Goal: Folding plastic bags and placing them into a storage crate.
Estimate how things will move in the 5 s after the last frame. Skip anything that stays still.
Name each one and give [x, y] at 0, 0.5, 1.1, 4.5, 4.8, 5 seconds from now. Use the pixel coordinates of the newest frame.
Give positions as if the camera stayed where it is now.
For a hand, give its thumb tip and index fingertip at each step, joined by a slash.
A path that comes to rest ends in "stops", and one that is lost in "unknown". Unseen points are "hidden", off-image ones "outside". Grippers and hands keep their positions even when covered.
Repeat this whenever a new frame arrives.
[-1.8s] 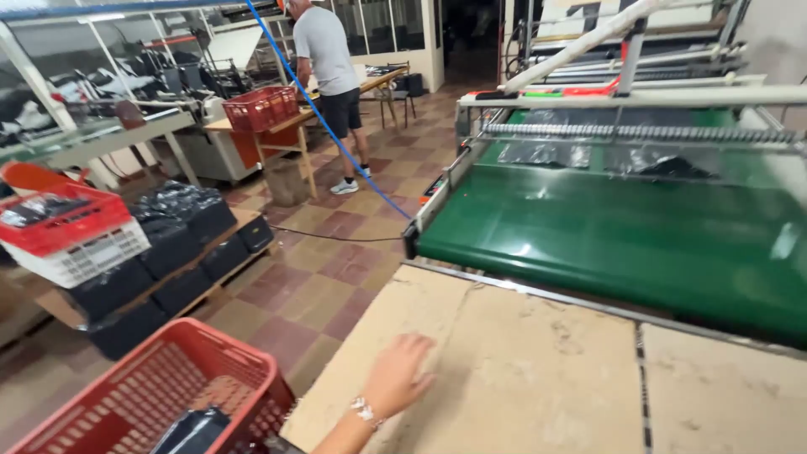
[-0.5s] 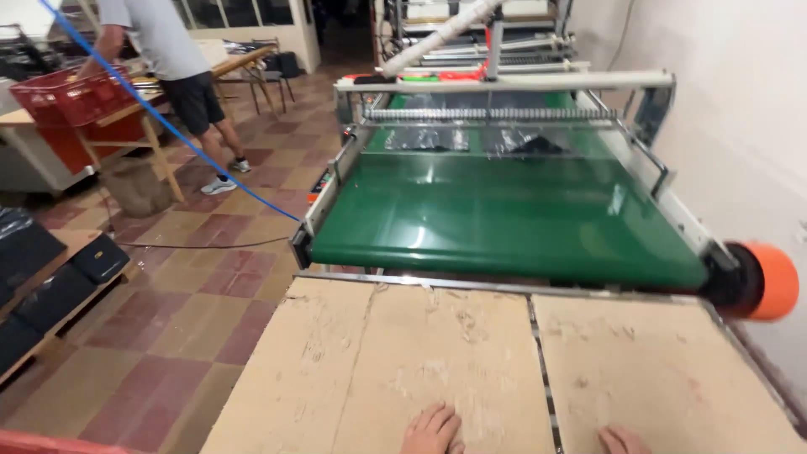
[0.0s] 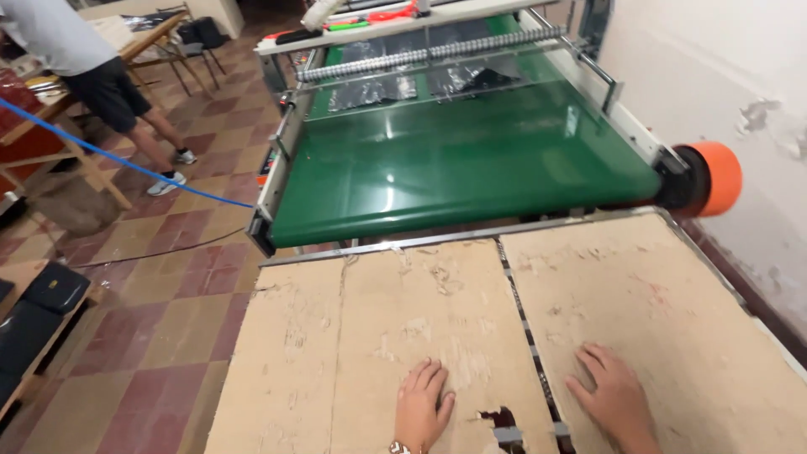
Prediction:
left hand: [452, 394]/[446, 371] [453, 390]/[449, 368] [450, 391]/[447, 371] outside outside outside

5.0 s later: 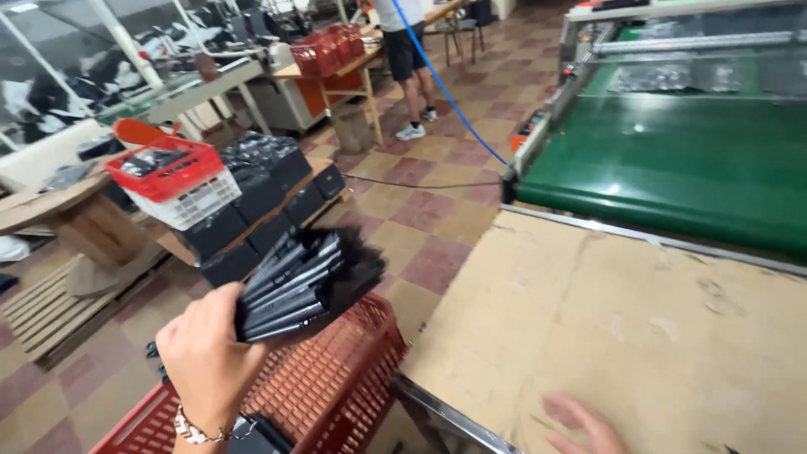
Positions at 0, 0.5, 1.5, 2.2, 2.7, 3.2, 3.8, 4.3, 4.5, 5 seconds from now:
thick stack of folded black plastic bags: [293, 293] [635, 385] [660, 393] [657, 398] [653, 392] [652, 383] [658, 390] [654, 382] [649, 378] [661, 379]
left hand: [253, 325]/[249, 290] [585, 352]/[563, 336] [560, 417]/[552, 420] [565, 372]/[552, 370] [553, 378]/[538, 376] [546, 366]/[543, 379] [575, 382]/[557, 378] [579, 372]/[569, 356] [572, 368]/[560, 352] outside/[713, 428]
right hand: [549, 435]/[550, 400] [727, 430]/[745, 411] outside outside outside outside outside [739, 450]/[763, 433] outside/[767, 435] [727, 435]/[759, 416]

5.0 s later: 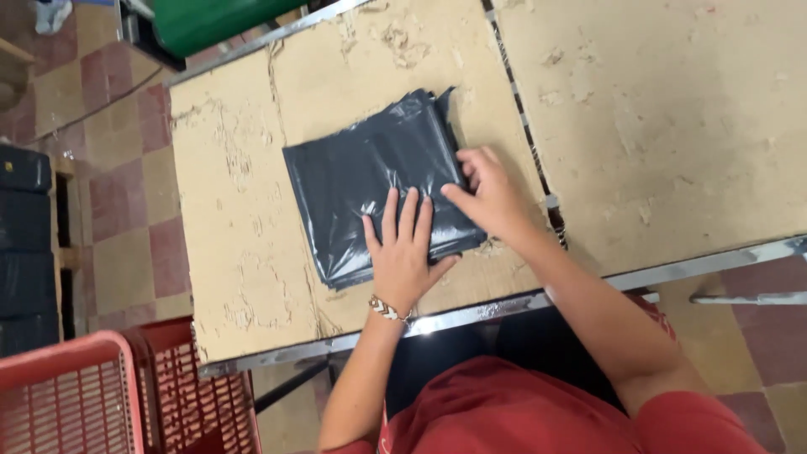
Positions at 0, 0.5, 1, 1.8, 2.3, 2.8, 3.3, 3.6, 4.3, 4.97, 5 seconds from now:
thick stack of folded black plastic bags: [378, 187] [382, 180] [376, 181] [377, 193] [490, 160] [660, 139] [498, 163] [357, 206] [380, 197] stops
thin bundle of folded black plastic bags: hidden hidden hidden hidden hidden [280, 112] [273, 144] stops
left hand: [459, 263]/[429, 201] [412, 222]/[416, 204] [436, 228]/[421, 195] [388, 233]/[393, 203] [436, 249]/[398, 210] [206, 138]/[213, 141] [298, 183]/[307, 168] [305, 225]/[304, 216] [342, 290]/[310, 261] stops
right hand: [445, 191]/[457, 156] [464, 181]/[463, 197] [452, 197]/[456, 181] [446, 177]/[461, 166] [615, 130]/[619, 108] [728, 126]/[731, 121] [485, 137]/[484, 107] [399, 164]/[395, 152] [465, 228]/[479, 201] [468, 252]/[475, 221] [469, 257]/[474, 221]

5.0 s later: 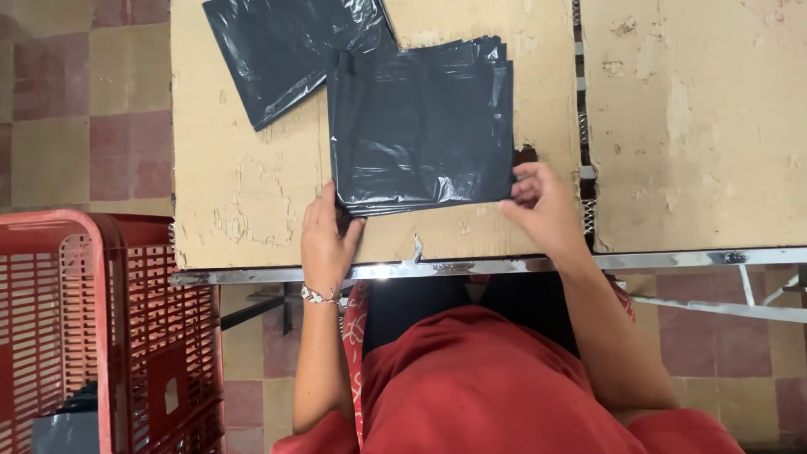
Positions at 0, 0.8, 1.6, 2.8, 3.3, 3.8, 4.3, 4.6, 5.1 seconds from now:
thick stack of folded black plastic bags: [422, 129] [425, 128] [431, 148] outside [157, 321] [75, 331] stops
thin bundle of folded black plastic bags: [296, 48] [296, 48] [296, 48] [296, 48] [296, 48] [296, 48] [411, 128] [427, 160] [428, 155]
left hand: [360, 221]/[333, 185] [352, 223]/[338, 194] [389, 120]/[356, 98] outside [96, 296]/[66, 290] [278, 141]/[267, 122] [430, 184]/[433, 161] [361, 133]/[340, 99] [342, 107]/[352, 111]
right hand: [504, 208]/[517, 173] [514, 195]/[524, 161] [498, 182]/[531, 135] [36, 377]/[7, 348] [36, 353]/[29, 339] [416, 206]/[411, 198] [533, 166]/[515, 156] [537, 161]/[524, 151] [563, 100]/[529, 112]

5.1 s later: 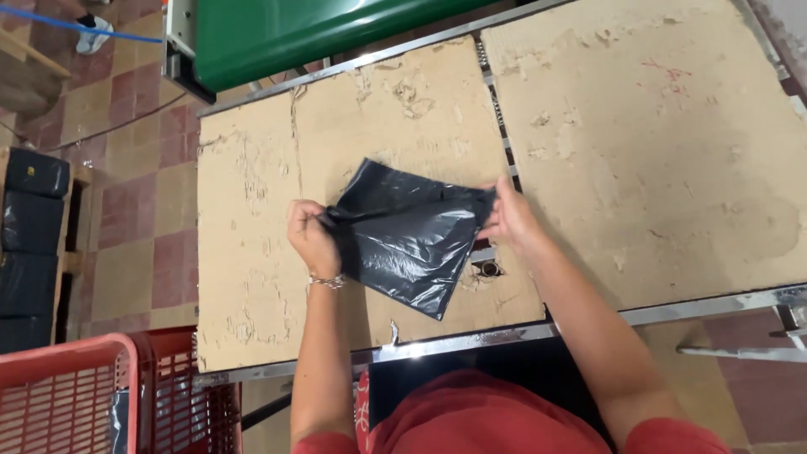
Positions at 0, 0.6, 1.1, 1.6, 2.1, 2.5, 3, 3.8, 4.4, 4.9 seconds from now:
thin bundle of folded black plastic bags: [406, 237] [441, 237] [468, 247] [468, 252] stops
left hand: [315, 216]/[322, 219] [260, 242]/[258, 240] [341, 336]/[351, 314] [342, 311]/[347, 313] [371, 343]/[344, 334] [354, 336]/[349, 340] [358, 342]/[351, 338] [359, 395]/[364, 396] [303, 410]/[295, 395] [346, 333]/[342, 332]
right hand: [503, 178]/[483, 190] [548, 235]/[566, 215] [520, 312]/[520, 275] [385, 329]/[384, 302] [386, 297]/[388, 301] [401, 280]/[403, 284] [355, 327]/[342, 322] [357, 327]/[359, 327] [386, 276]/[385, 273] [406, 279]/[407, 283]

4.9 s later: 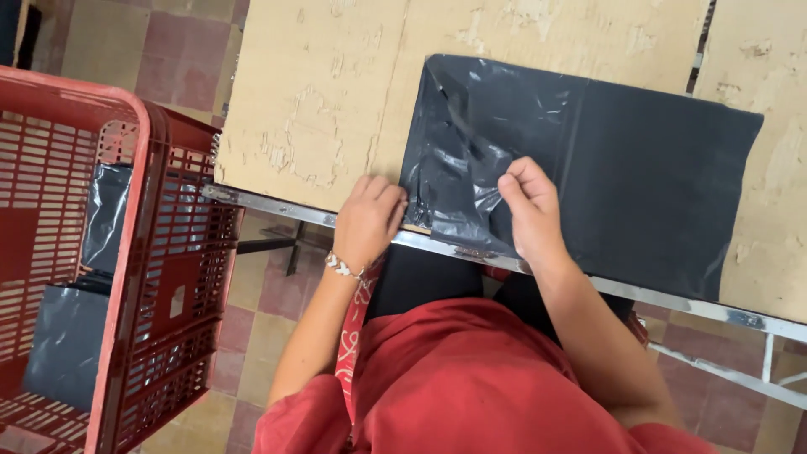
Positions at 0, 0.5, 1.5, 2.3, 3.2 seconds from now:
thin bundle of folded black plastic bags: [575, 174] [569, 173] [567, 204] [600, 217] [592, 216]
left hand: [407, 203]/[403, 200] [418, 205]/[397, 198] [455, 273]/[429, 283] [530, 162]/[508, 176] [588, 141]/[578, 119]
right hand: [507, 171]/[508, 176] [566, 166]/[551, 158] [485, 282]/[477, 236] [639, 300]/[632, 274] [661, 288]/[710, 282]

